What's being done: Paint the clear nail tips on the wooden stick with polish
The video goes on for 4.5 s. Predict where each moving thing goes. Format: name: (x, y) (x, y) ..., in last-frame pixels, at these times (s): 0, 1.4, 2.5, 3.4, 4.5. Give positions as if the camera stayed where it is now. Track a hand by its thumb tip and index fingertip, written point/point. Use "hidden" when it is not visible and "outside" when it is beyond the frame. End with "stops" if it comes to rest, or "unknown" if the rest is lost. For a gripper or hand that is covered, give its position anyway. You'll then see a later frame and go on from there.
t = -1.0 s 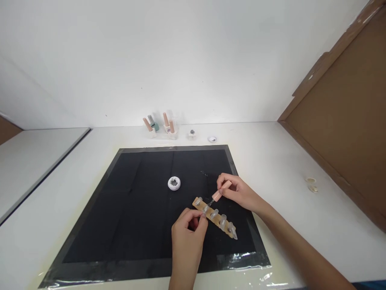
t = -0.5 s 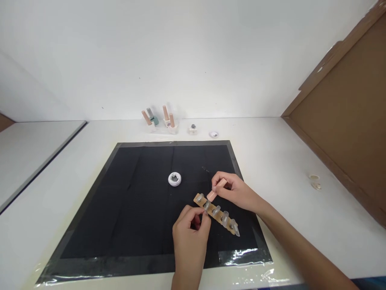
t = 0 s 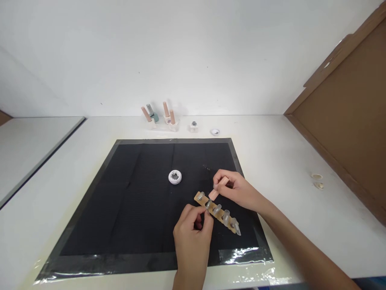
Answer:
right hand: (215, 185)/(218, 188) (218, 187)/(221, 189) (221, 189)/(223, 191) (220, 193)/(222, 195) (221, 187)/(224, 189)

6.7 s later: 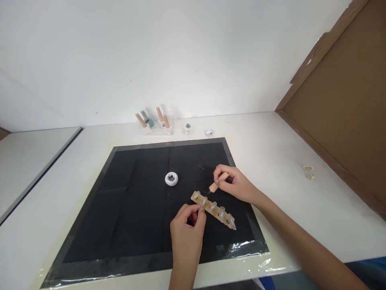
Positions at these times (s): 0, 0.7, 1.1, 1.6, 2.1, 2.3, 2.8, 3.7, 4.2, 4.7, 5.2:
peach-handled nail polish brush: (218, 183) (221, 177) (224, 174) (228, 172) (226, 182) (225, 186) (223, 188) (236, 180) (236, 184) (227, 188) (222, 190)
small white polish jar: (171, 179) (171, 179) (171, 179) (180, 170) (196, 182) (198, 185) (200, 187) (191, 192) (194, 193) (199, 193) (200, 193)
left hand: (203, 208)/(206, 216) (183, 207)/(184, 210) (169, 186)/(165, 172) (180, 177)/(178, 166) (197, 190)/(199, 177) (198, 192)/(201, 179) (200, 195)/(204, 181) (184, 199)/(198, 178) (192, 202)/(198, 185) (196, 198)/(199, 185) (196, 199)/(201, 184)
right hand: (217, 182)/(218, 184) (220, 176)/(221, 177) (224, 172)/(224, 173) (227, 168)/(229, 172) (228, 184)/(229, 185) (226, 188)/(226, 190) (222, 190)/(222, 193) (241, 179)/(237, 180) (240, 185)/(237, 185) (226, 192)/(227, 191) (222, 195)/(223, 194)

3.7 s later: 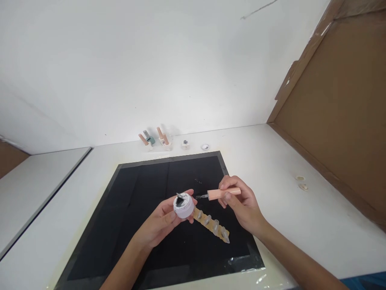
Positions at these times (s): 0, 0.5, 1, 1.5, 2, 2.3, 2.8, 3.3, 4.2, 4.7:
peach-handled nail polish brush: (221, 193) (220, 197) (214, 201) (210, 203) (215, 200) (217, 195) (219, 185) (222, 181) (228, 175) (231, 174)
wooden stick with clear nail tips: (210, 224) (210, 224) (210, 224) (210, 224) (210, 224) (210, 224) (210, 224) (210, 224) (210, 224) (217, 229)
small white polish jar: (183, 205) (186, 207) (192, 206) (193, 206) (191, 207) (187, 201) (184, 189) (179, 191) stops
left hand: (177, 212)/(191, 192) (183, 215)/(190, 199) (187, 211)/(192, 198) (188, 212)/(193, 198) (186, 212)/(192, 199) (184, 206)/(188, 195) (181, 193)/(182, 185) (169, 197)/(172, 189) (194, 230)/(191, 203) (211, 234)/(199, 211)
right hand: (225, 192)/(222, 193) (223, 198)/(221, 197) (213, 204)/(213, 203) (211, 207)/(209, 206) (217, 202)/(216, 203) (222, 194)/(220, 194) (225, 177)/(223, 182) (227, 174)/(226, 178) (233, 169)/(233, 173) (236, 168)/(236, 172)

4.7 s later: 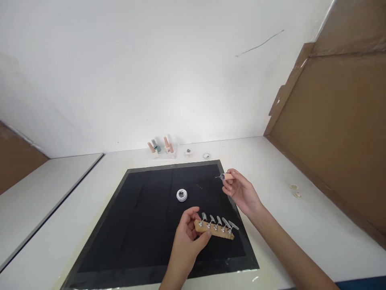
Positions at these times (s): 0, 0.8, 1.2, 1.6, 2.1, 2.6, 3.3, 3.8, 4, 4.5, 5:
peach-handled nail polish brush: (227, 176) (225, 173) (226, 181) (224, 186) (224, 192) (223, 191) (224, 191) (224, 189) (225, 189) (215, 183) (207, 183)
wooden stick with clear nail tips: (215, 228) (207, 210) (199, 214) (202, 209) (203, 208) (205, 209) (205, 210) (204, 209) (204, 209) (159, 184) (162, 200)
left hand: (209, 230)/(199, 210) (202, 198)/(205, 195) (197, 199)/(202, 197) (195, 199)/(196, 190) (200, 210)/(197, 200) (202, 212)/(199, 201) (202, 213)/(199, 201) (201, 212)/(199, 200) (201, 210)/(198, 199) (155, 180)/(159, 171) (162, 190)/(169, 186)
right hand: (230, 172)/(231, 175) (230, 171)/(230, 172) (225, 180)/(227, 179) (225, 184)/(224, 185) (222, 186)/(224, 192) (220, 185)/(223, 192) (219, 184)/(224, 192) (222, 181)/(226, 189) (224, 181)/(226, 190) (215, 182)/(214, 182) (206, 188)/(200, 182)

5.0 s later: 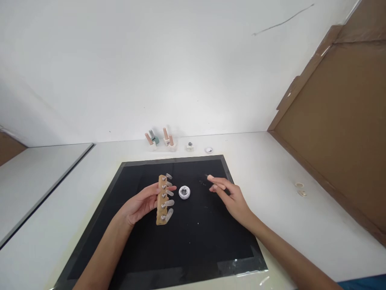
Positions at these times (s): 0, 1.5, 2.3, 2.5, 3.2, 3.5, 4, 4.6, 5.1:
peach-handled nail polish brush: (214, 181) (206, 198) (199, 196) (199, 194) (206, 193) (213, 189) (215, 189) (229, 203) (225, 201)
wooden stick with clear nail tips: (163, 199) (173, 198) (174, 200) (174, 200) (177, 204) (179, 208) (178, 203) (194, 213) (193, 214)
left hand: (164, 188)/(171, 183) (176, 191)/(179, 185) (176, 190)/(181, 186) (176, 190)/(181, 186) (179, 194)/(183, 190) (182, 198)/(186, 192) (175, 194)/(179, 185) (191, 217)/(186, 204) (192, 220)/(188, 207)
right hand: (214, 187)/(207, 180) (209, 203)/(206, 202) (201, 200)/(197, 198) (204, 197)/(199, 198) (209, 193)/(207, 195) (215, 185)/(214, 188) (218, 187)/(217, 189) (225, 207)/(224, 205) (220, 204)/(219, 204)

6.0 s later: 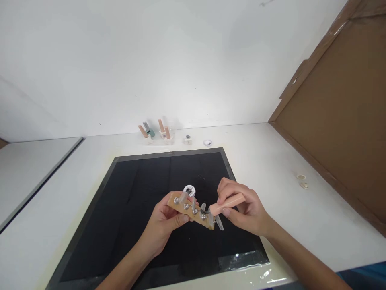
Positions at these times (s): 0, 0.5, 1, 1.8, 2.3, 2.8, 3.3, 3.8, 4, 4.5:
peach-handled nail polish brush: (225, 205) (224, 206) (224, 201) (222, 201) (221, 202) (221, 201) (221, 201) (219, 199) (221, 196) (226, 198)
right hand: (220, 209)/(220, 210) (219, 212)/(219, 212) (219, 203)/(218, 205) (219, 203)/(217, 203) (217, 203)/(215, 205) (217, 203)/(215, 204) (216, 202)/(215, 209) (217, 199)/(213, 200) (218, 196)/(214, 196) (223, 199)/(219, 199)

